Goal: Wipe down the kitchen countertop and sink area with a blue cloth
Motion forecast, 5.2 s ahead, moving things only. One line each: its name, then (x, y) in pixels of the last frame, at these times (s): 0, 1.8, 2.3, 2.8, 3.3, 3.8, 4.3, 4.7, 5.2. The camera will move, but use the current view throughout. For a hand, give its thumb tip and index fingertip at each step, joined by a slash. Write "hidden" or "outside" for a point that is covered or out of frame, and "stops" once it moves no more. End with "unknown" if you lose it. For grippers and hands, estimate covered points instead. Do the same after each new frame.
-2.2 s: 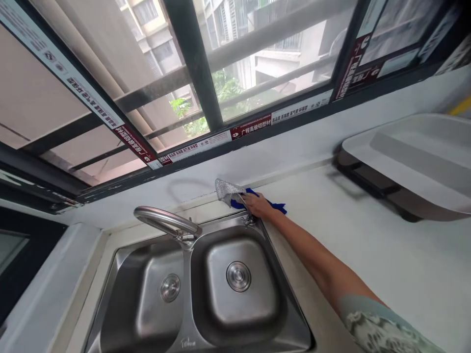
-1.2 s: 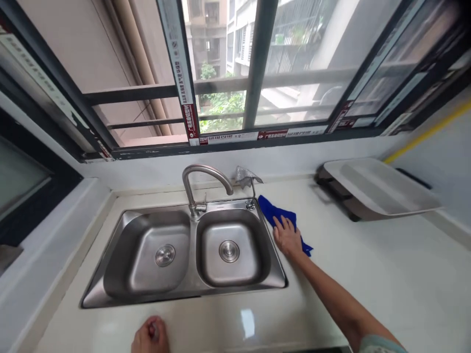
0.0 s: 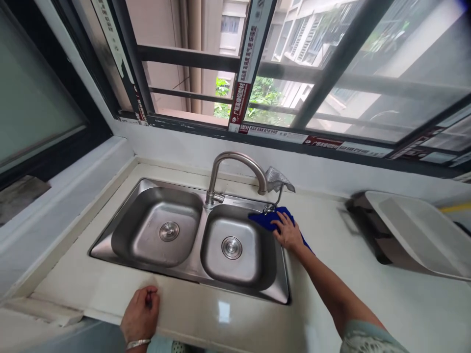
blue cloth: (278, 223) hidden (252, 206) (218, 201) (204, 217) (186, 268) (242, 300) (169, 296) (116, 285)

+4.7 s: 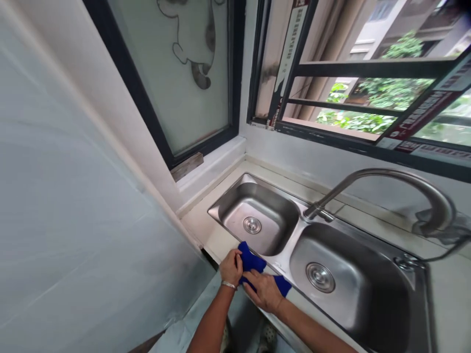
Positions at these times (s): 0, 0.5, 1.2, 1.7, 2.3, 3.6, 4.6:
blue cloth: (259, 268) (224, 235) (219, 249) (267, 293) outside (319, 341) outside
left hand: (237, 257)/(242, 255) outside/(151, 347) (123, 343)/(131, 335) outside outside unknown
right hand: (244, 284)/(241, 277) (216, 246)/(215, 241) (211, 268)/(206, 270) (264, 332)/(259, 333) outside outside/(301, 348) outside

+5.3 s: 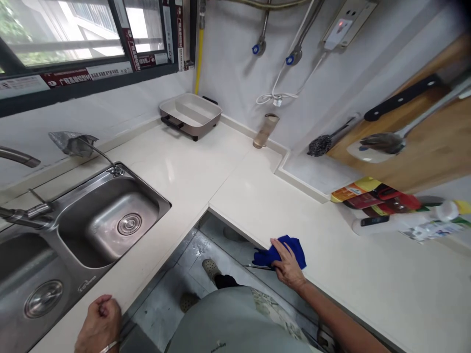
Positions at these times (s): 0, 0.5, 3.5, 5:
blue cloth: (281, 254) (229, 213) (289, 205) (177, 228)
left hand: (107, 300)/(106, 299) (104, 303)/(103, 302) (102, 309)/(109, 307) (166, 263)/(162, 236)
right hand: (280, 267)/(273, 268) (226, 229)/(222, 230) (267, 198)/(280, 194) (184, 243)/(176, 245)

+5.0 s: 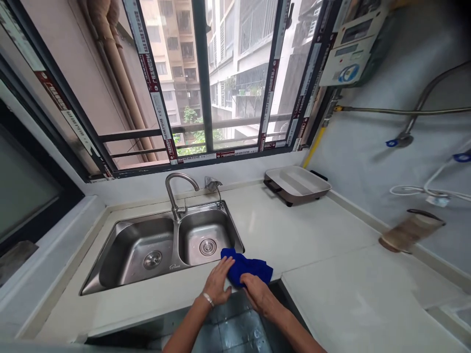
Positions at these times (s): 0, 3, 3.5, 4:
blue cloth: (247, 269) (255, 192) (241, 201) (254, 241)
right hand: (248, 287)/(240, 284) (243, 192)/(251, 188) (231, 204)/(233, 198) (245, 249)/(241, 236)

